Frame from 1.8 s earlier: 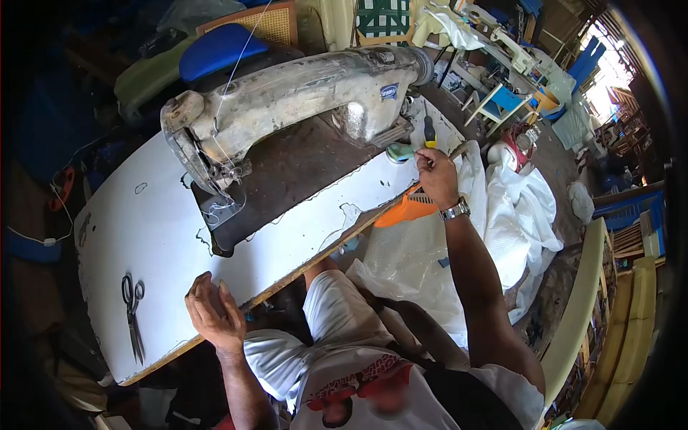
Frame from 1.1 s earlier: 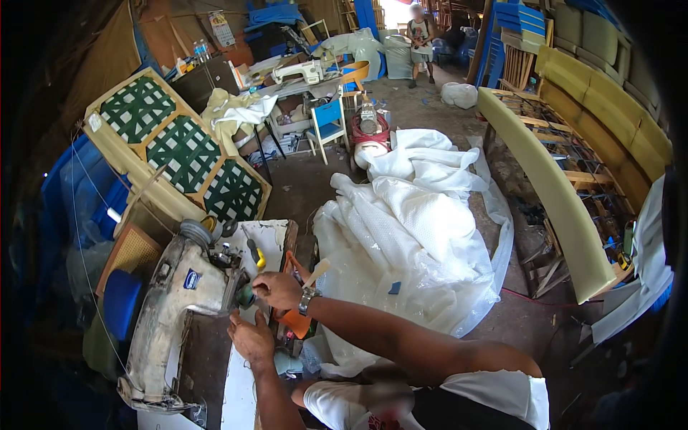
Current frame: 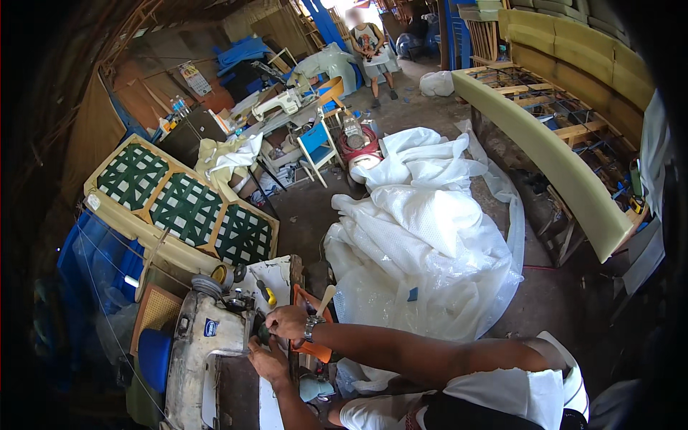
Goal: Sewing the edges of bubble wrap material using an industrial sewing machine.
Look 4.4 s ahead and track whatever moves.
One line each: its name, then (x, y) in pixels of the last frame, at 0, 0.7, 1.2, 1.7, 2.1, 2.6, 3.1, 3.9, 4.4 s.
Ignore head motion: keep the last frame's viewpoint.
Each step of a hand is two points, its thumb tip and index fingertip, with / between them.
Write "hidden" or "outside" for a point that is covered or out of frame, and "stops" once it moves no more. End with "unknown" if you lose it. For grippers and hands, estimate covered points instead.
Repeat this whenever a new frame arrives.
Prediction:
black metal scissors: outside outside outside outside outside (268, 355) (263, 351) stops
left hand: (272, 340)/(256, 339) (278, 357)/(261, 354) outside outside outside outside outside outside outside
right hand: (272, 330)/(271, 327) (273, 334)/(274, 329) (270, 311)/(266, 309) (250, 386)/(244, 385) outside (266, 375)/(260, 364) (256, 424)/(243, 417) (249, 421)/(237, 417) (245, 417)/(239, 412)

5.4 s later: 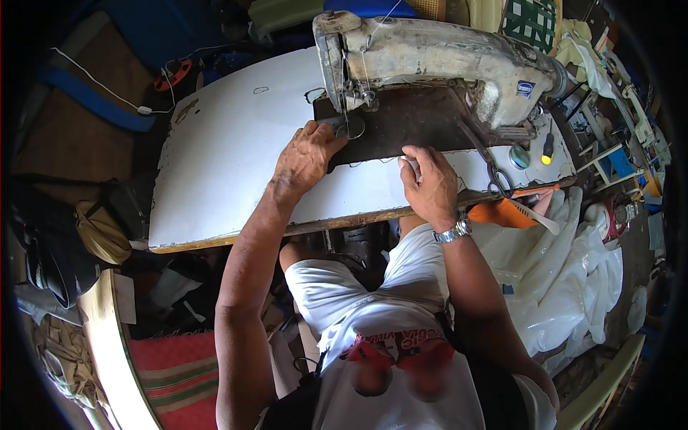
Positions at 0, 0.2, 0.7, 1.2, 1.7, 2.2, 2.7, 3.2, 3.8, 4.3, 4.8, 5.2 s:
small bubble wrap sheet: (474, 271) (474, 271) (474, 271) (474, 271) (474, 271) (474, 271) (488, 289) (531, 288) (515, 289) (589, 391) (567, 335) (548, 326)
left hand: (326, 151)/(341, 139) (328, 150)/(344, 139) (314, 121)/(331, 112) (291, 120)/(305, 109) (267, 116)/(262, 110) (271, 171)/(268, 163) (479, 318)/(498, 297) (584, 324)/(583, 292) (564, 282)/(543, 249) unknown
right hand: (403, 163)/(408, 150) (403, 163)/(407, 150) (400, 160)/(405, 145) (404, 169)/(406, 162) (438, 215)/(440, 212) (481, 298)/(478, 309) (501, 297)/(489, 305) (504, 402)/(499, 389) (561, 334)/(561, 319) unknown

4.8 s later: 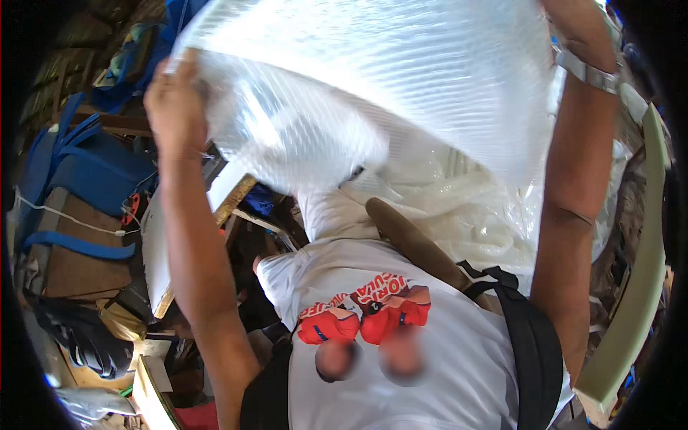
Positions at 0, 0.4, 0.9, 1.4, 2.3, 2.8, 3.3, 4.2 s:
small bubble wrap sheet: (365, 91) (421, 126) (456, 124) (432, 156) stops
large bubble wrap sheet: hidden hidden (421, 197) (421, 197) (421, 197) (421, 197) (421, 197) (415, 219)
left hand: (198, 56)/(198, 50) (387, 79)/(403, 51) (364, 150)/(369, 133) (376, 186)/(379, 171) (391, 192)/(388, 168) (393, 185)/(387, 169) (356, 196)/(348, 177) (419, 197)/(425, 180)
right hand: outside (447, 67)/(432, 35) (492, 98)/(502, 96) (425, 225)/(428, 200) (490, 221)/(499, 231) (482, 195)/(482, 194) (496, 268)/(493, 282) (427, 241)/(426, 241)

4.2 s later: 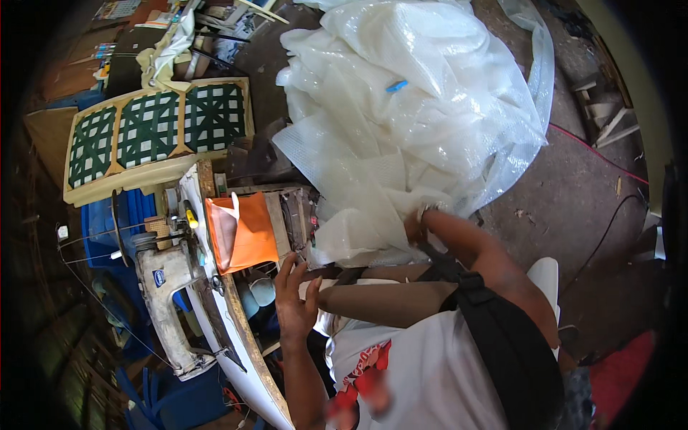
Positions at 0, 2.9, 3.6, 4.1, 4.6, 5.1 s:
large bubble wrap sheet: (371, 231) outside outside outside outside outside
left hand: (317, 282)/(305, 265) outside outside outside outside outside
right hand: (399, 236)/(399, 234) outside outside outside outside outside

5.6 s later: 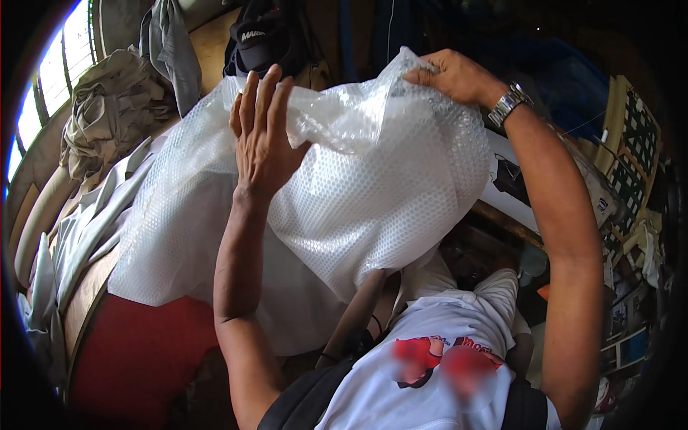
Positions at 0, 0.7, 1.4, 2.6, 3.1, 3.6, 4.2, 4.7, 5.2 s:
large bubble wrap sheet: (323, 199) (332, 206) (330, 219) (283, 222) (289, 241) (338, 260) (398, 223) (319, 156) (266, 163)
left hand: (313, 134)/(291, 81) (331, 119)/(313, 103) (336, 157)/(337, 157) (126, 199)/(133, 189) (78, 251)/(73, 247) (122, 226)/(111, 227) (383, 292)/(364, 252) (87, 148)/(84, 148) (66, 94)/(70, 80)
right hand: (407, 80)/(413, 79) (413, 91)/(418, 79) (365, 149)/(372, 128) (438, 188)/(439, 184) (542, 126)/(540, 119) (591, 137)/(587, 132) (549, 65)/(533, 50) (503, 41)/(495, 50) (537, 4)/(535, 5)

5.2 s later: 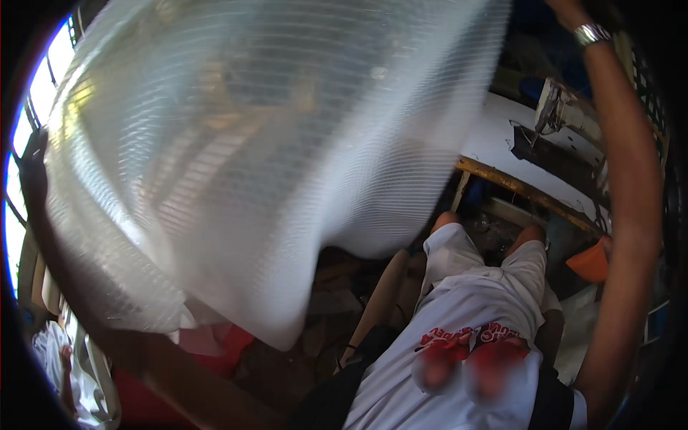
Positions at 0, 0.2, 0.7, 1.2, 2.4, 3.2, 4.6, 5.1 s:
large bubble wrap sheet: (263, 161) (322, 167) (348, 210) (419, 196) (371, 185) (366, 148) (317, 172) hidden
left hand: (64, 131)/(65, 118) (129, 122)/(125, 111) (376, 8)/outside (340, 236)/(319, 201) (238, 139)/(232, 138) outside (129, 61)/(116, 56) unknown
right hand: outside (575, 7)/(581, 13) (391, 56)/(391, 16) (502, 49)/(491, 42) (519, 48)/(521, 59) (435, 13)/(440, 13) (477, 102)/(479, 100) unknown

